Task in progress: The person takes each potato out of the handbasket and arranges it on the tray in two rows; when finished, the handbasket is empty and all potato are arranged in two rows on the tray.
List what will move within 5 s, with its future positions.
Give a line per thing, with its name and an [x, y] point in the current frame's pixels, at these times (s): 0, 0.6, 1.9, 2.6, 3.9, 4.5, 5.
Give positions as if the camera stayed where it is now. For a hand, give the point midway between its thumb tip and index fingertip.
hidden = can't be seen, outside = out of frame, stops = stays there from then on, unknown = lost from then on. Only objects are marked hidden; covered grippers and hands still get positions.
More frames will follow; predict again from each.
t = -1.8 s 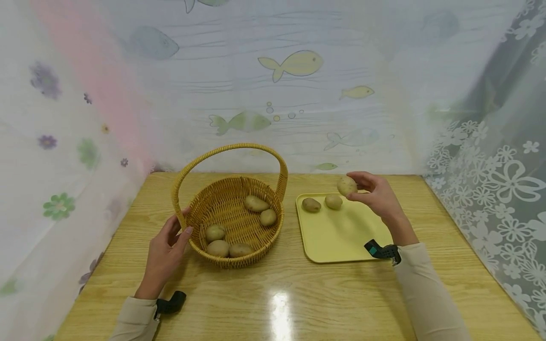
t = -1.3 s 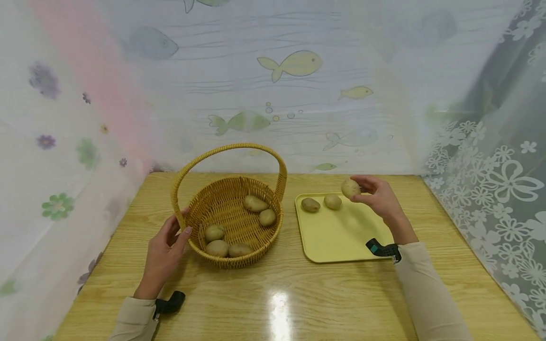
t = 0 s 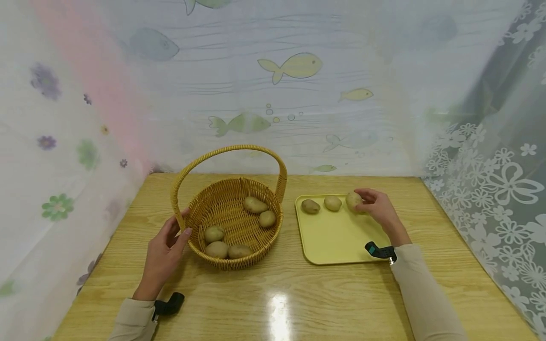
right hand: [352, 198] [351, 201] [354, 192] [338, 190] [287, 197] [265, 199] [245, 204]

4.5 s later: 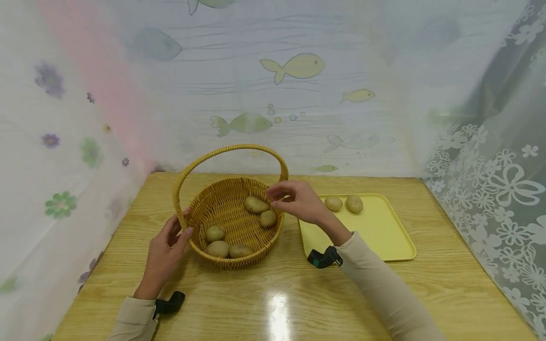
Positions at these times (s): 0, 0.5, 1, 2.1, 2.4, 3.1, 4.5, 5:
small yellowish potato: [216, 233] [216, 233] [216, 233] [216, 233] [216, 233] [215, 233] [221, 213] [229, 209]
right hand: [266, 199] [246, 204] [230, 213] [213, 222] [211, 226] [210, 234] [216, 212] [226, 209]

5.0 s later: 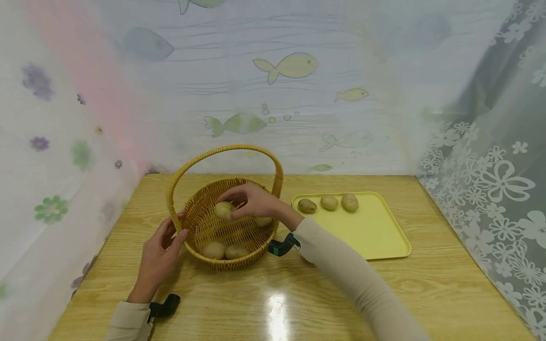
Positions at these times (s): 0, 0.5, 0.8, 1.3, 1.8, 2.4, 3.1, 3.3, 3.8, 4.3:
small yellowish potato: [224, 210] [230, 208] [234, 207] [244, 208] [254, 209] [273, 206] [297, 199] [304, 197] [322, 195] [339, 190]
right hand: [221, 210] [226, 208] [230, 208] [241, 208] [250, 210] [270, 207] [293, 199] [302, 198] [320, 195] [335, 189]

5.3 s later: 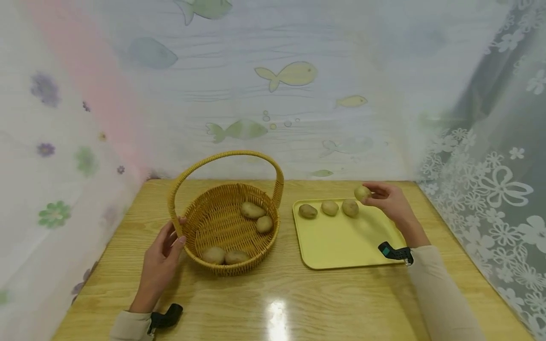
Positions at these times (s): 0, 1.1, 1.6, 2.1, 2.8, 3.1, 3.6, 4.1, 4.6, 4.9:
small yellowish potato: [362, 193] [369, 201] [370, 205] stops
right hand: [360, 192] [366, 199] [367, 202] [368, 204] [371, 195] [357, 189] [332, 189] [311, 193] [285, 201] [265, 206]

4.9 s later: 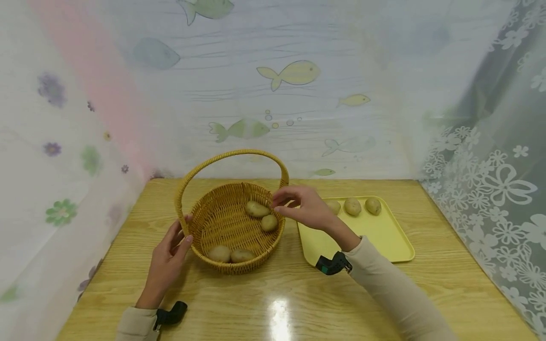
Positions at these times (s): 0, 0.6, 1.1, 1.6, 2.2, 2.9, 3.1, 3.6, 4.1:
large round tan potato: [219, 254] [219, 254] [219, 254] [219, 254] [219, 254] [219, 260] [218, 259] [214, 248] [212, 243]
right hand: [270, 205] [248, 207] [231, 212] [214, 229] [209, 246] [213, 258] [214, 257] [210, 249] [207, 245]

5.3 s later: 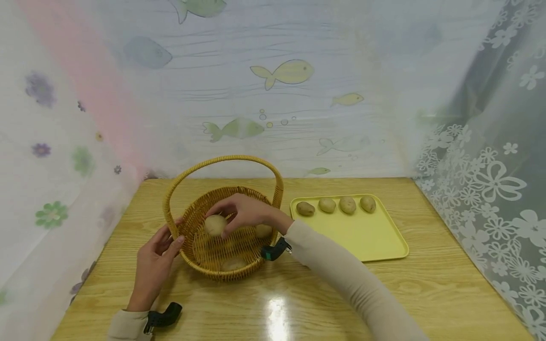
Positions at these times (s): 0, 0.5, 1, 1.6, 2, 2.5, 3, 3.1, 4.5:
large round tan potato: [216, 224] [223, 219] [230, 215] [239, 214] [246, 213] [258, 208] [269, 209] [272, 209] [297, 210]
right hand: [212, 226] [219, 219] [226, 217] [236, 214] [242, 213] [255, 209] [265, 209] [268, 209] [294, 211]

